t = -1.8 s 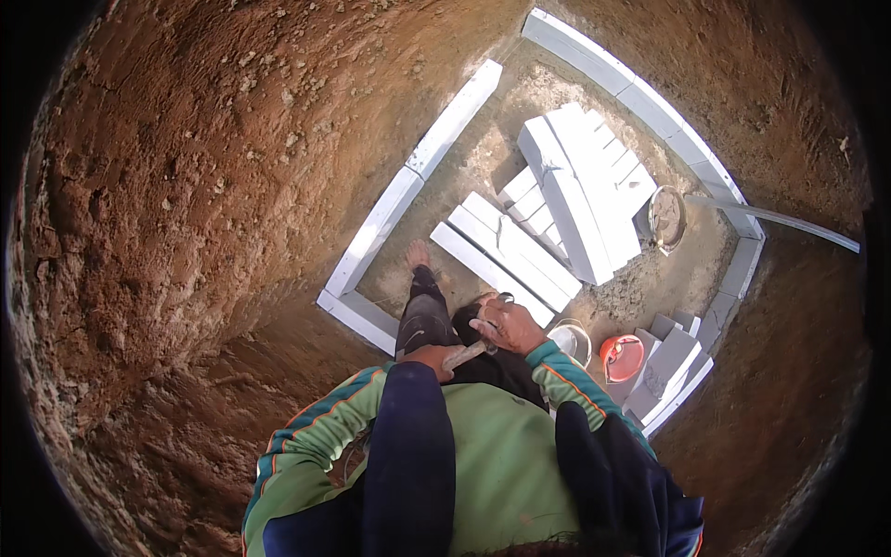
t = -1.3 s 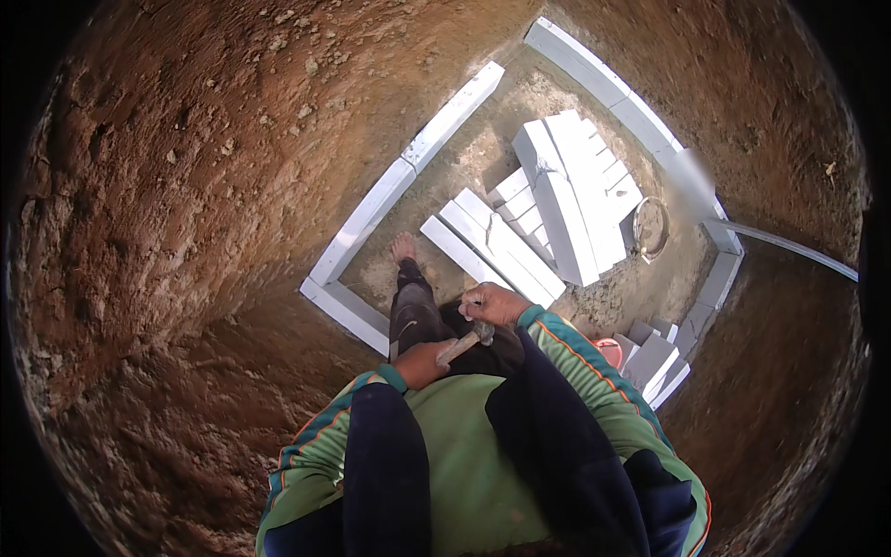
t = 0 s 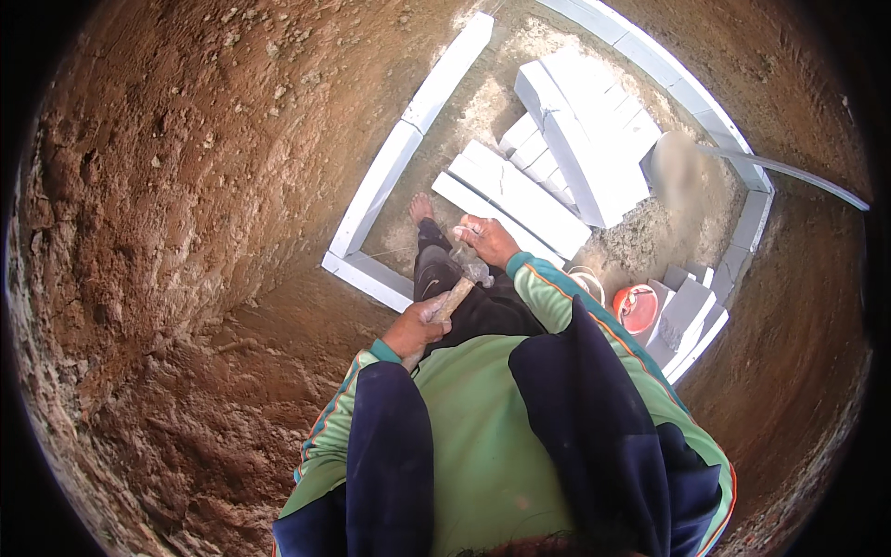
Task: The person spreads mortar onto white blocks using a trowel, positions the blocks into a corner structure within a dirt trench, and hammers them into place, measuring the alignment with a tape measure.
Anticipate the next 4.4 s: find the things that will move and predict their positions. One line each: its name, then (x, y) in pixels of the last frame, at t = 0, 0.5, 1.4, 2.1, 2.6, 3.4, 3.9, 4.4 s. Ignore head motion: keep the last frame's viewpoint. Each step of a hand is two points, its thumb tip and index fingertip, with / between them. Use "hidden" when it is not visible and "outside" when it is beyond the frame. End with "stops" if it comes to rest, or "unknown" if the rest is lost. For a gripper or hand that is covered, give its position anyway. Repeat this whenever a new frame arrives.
wooden-handled hammer: (454, 297) (461, 306) (490, 194) (601, 173) stops
red tape measure: hidden hidden (630, 302) (630, 302) (626, 302) (622, 323) (483, 272) (409, 199)
left hand: (450, 330)/(455, 297) (443, 332)/(454, 302) (485, 205)/(489, 193) (585, 178)/(600, 161) (620, 210)/(631, 184) (618, 218)/(626, 191) (495, 279)/(501, 274) (419, 198)/(431, 187)
right hand: (458, 235)/(464, 229) (469, 266)/(460, 261) (492, 346)/(486, 352) (546, 337)/(542, 336) (621, 308)/(629, 313) (616, 315)/(624, 323) (483, 281)/(495, 270) (428, 196)/(445, 177)

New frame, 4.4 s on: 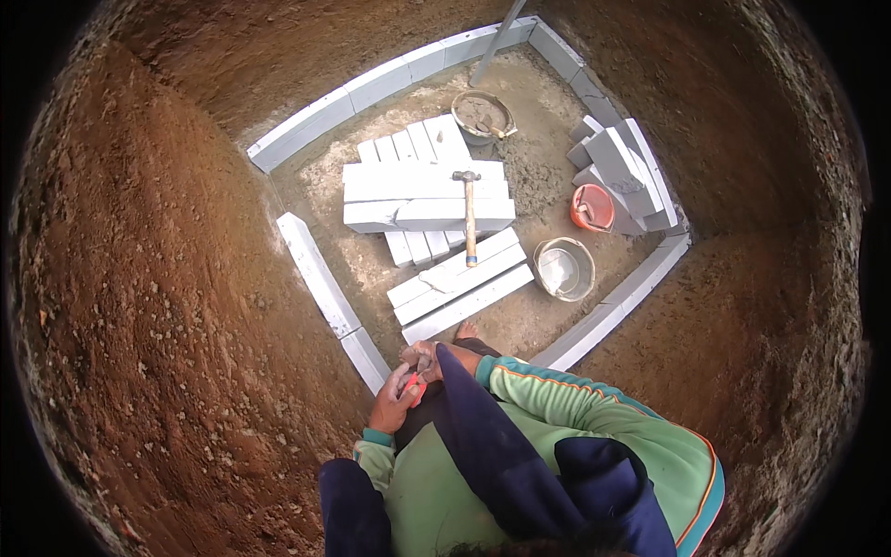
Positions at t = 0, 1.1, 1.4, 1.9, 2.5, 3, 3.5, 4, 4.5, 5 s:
red tape measure: (414, 390) (360, 377) (347, 325) (320, 259) (312, 251) (312, 252) (342, 272) (345, 294) hidden hidden
left hand: (418, 385)/(413, 367) (355, 367)/(351, 363) (336, 315)/(339, 315) (317, 257)/(320, 262) (306, 247)/(309, 252) (305, 248)/(309, 252) (341, 265)/(344, 271) (339, 281)/(346, 286) (426, 254)/(428, 261) (400, 230)/(402, 241)
right hand: (418, 372)/(410, 350) (521, 278)/(522, 270) (440, 219)/(445, 208) (368, 186)/(372, 163) (357, 184)/(367, 161) (361, 187)/(373, 165) (363, 189)/(371, 166) (491, 318)/(493, 319) (516, 376)/(515, 386) (494, 353)/(499, 357)

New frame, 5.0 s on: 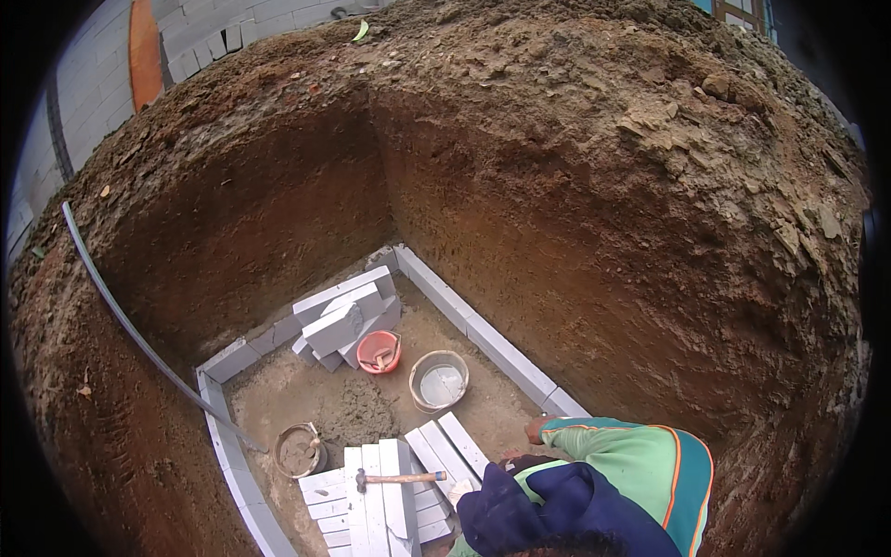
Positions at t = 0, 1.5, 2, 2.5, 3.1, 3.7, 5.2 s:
red tape measure: hidden outside outside outside outside (240, 554) (244, 497)
left hand: (413, 543)/(424, 540) outside outside outside outside (253, 546)/(257, 553) (244, 507)/(248, 495)
right hand: (516, 448)/(520, 441) (430, 450)/(433, 454) (412, 536)/(416, 534) (283, 538)/(289, 535) outside outside outside

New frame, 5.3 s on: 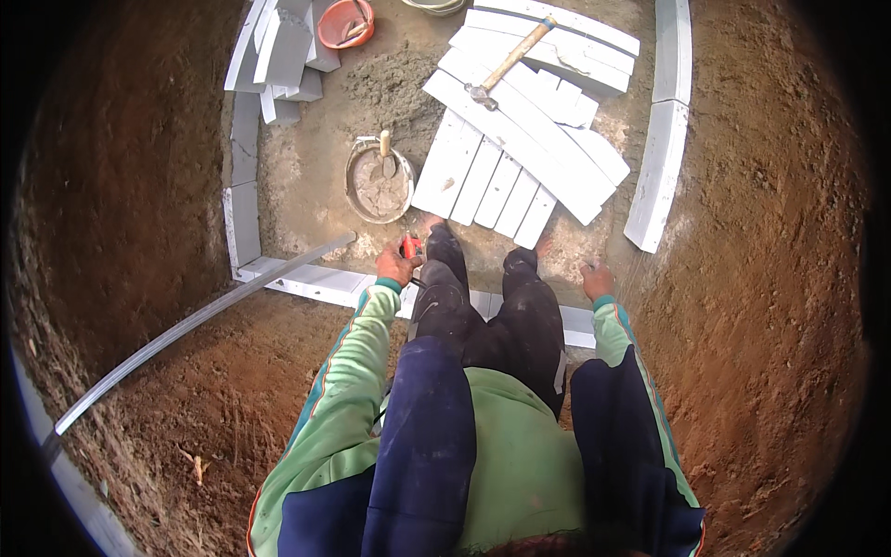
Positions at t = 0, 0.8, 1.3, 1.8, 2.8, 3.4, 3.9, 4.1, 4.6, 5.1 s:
red tape measure: (409, 248) (439, 78) (467, 59) stops
wooden-handled mortar trowel: (386, 155) (386, 155) (386, 155) (377, 167) (399, 244) (392, 225) (409, 268) (419, 283) (484, 216) (409, 172)
left hand: (420, 260)/(404, 239) (454, 79)/(441, 72) (468, 100)/(443, 73) (376, 156)/(371, 137) (413, 285)/(396, 262) (409, 253)/(412, 256) (422, 294)/(425, 297) (432, 296)/(426, 292) (458, 220)/(454, 220) (400, 206)/(400, 210)
right hand: (579, 264)/(585, 259) (567, 157)/(594, 164) (568, 155)/(597, 164) (567, 151)/(596, 160) (586, 165)/(599, 157) (590, 156)/(603, 159) (579, 153)/(600, 163) (578, 161)/(590, 163) (573, 155)/(603, 165) (567, 157)/(598, 170)

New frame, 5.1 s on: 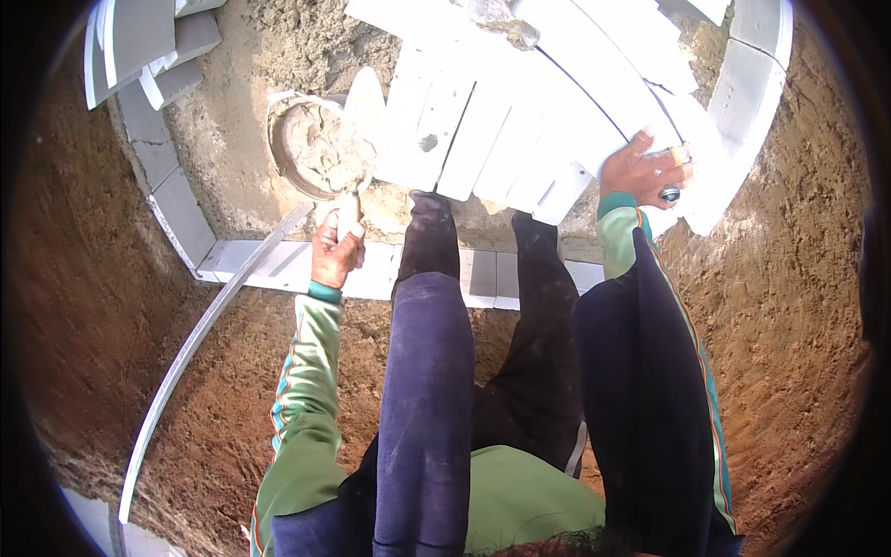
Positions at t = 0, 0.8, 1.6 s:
wooden-handled mortar trowel: (361, 139) (475, 160) (366, 221)
left hand: (355, 218)/(358, 217) (428, 244)/(433, 224) (390, 268)/(392, 266)
right hand: (646, 126)/(685, 152) (640, 124)/(678, 146) (626, 127)/(676, 143)

